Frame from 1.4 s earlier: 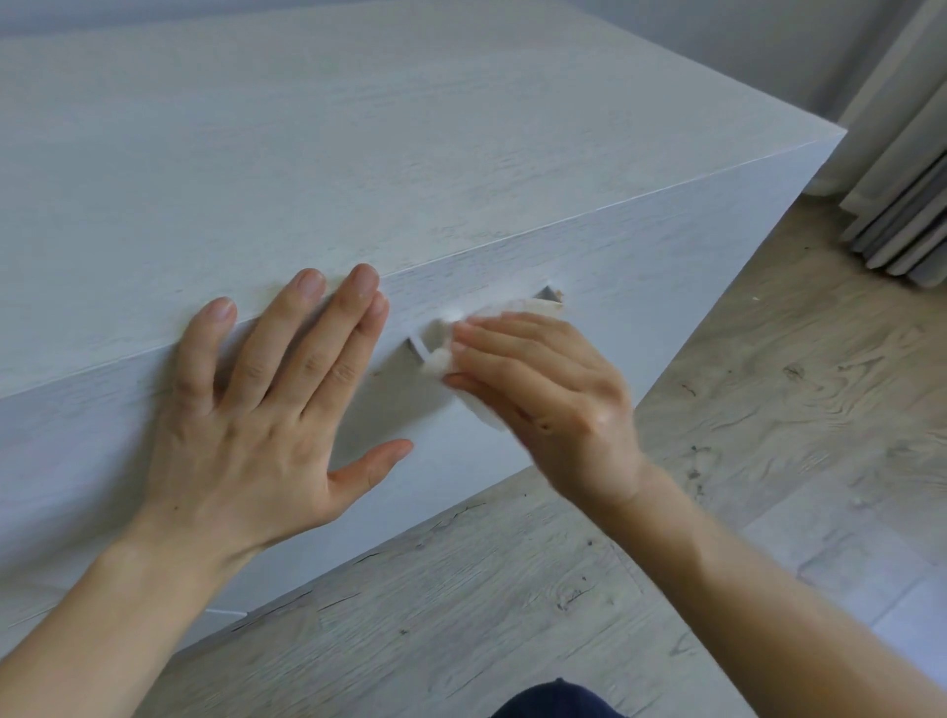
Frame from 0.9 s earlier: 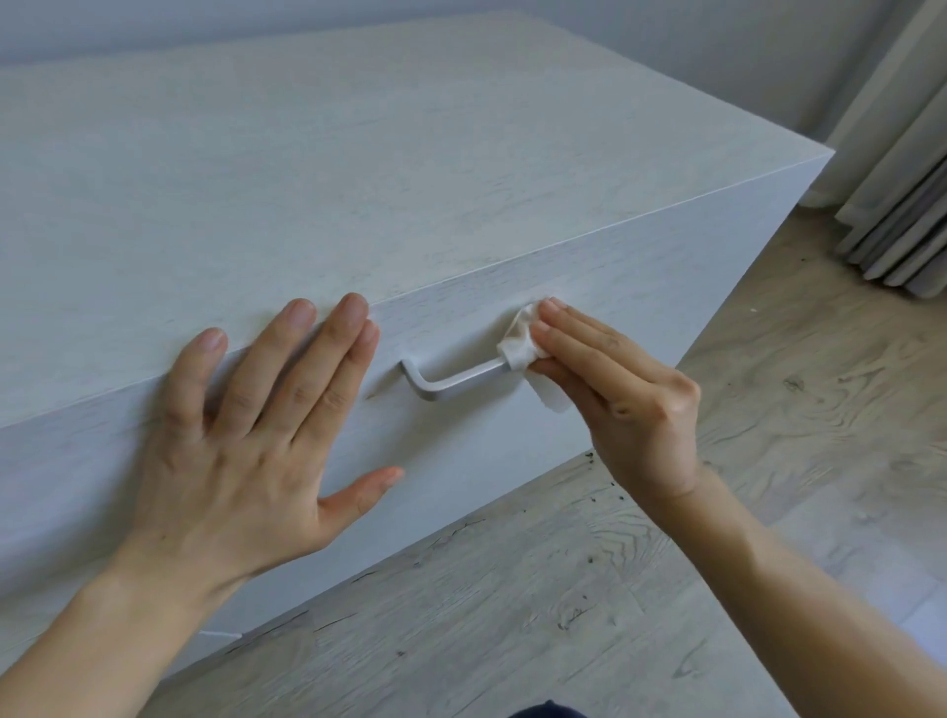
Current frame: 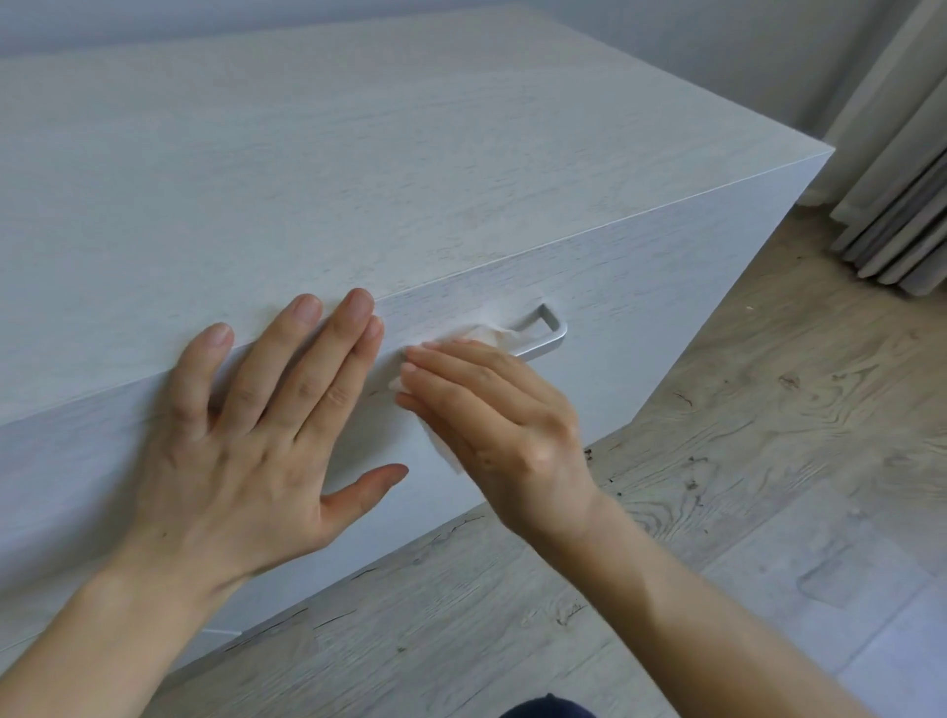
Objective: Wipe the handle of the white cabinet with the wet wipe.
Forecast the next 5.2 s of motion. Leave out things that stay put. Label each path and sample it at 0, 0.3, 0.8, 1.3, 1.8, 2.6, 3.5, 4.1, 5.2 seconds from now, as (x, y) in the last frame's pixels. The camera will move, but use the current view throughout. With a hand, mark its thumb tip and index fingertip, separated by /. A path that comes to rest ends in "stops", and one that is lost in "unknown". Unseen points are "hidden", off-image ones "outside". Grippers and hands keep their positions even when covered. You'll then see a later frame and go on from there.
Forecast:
white wet wipe: (444, 370) (479, 370) (461, 386) (439, 377) (424, 374) (425, 374) (451, 377) (440, 353) hidden
right hand: (416, 384)/(416, 366) (487, 367)/(493, 339) (460, 375)/(476, 357) (439, 378)/(452, 360) (421, 386)/(430, 365) (430, 385)/(431, 357) (436, 374)/(457, 357) (418, 379)/(419, 359) unknown

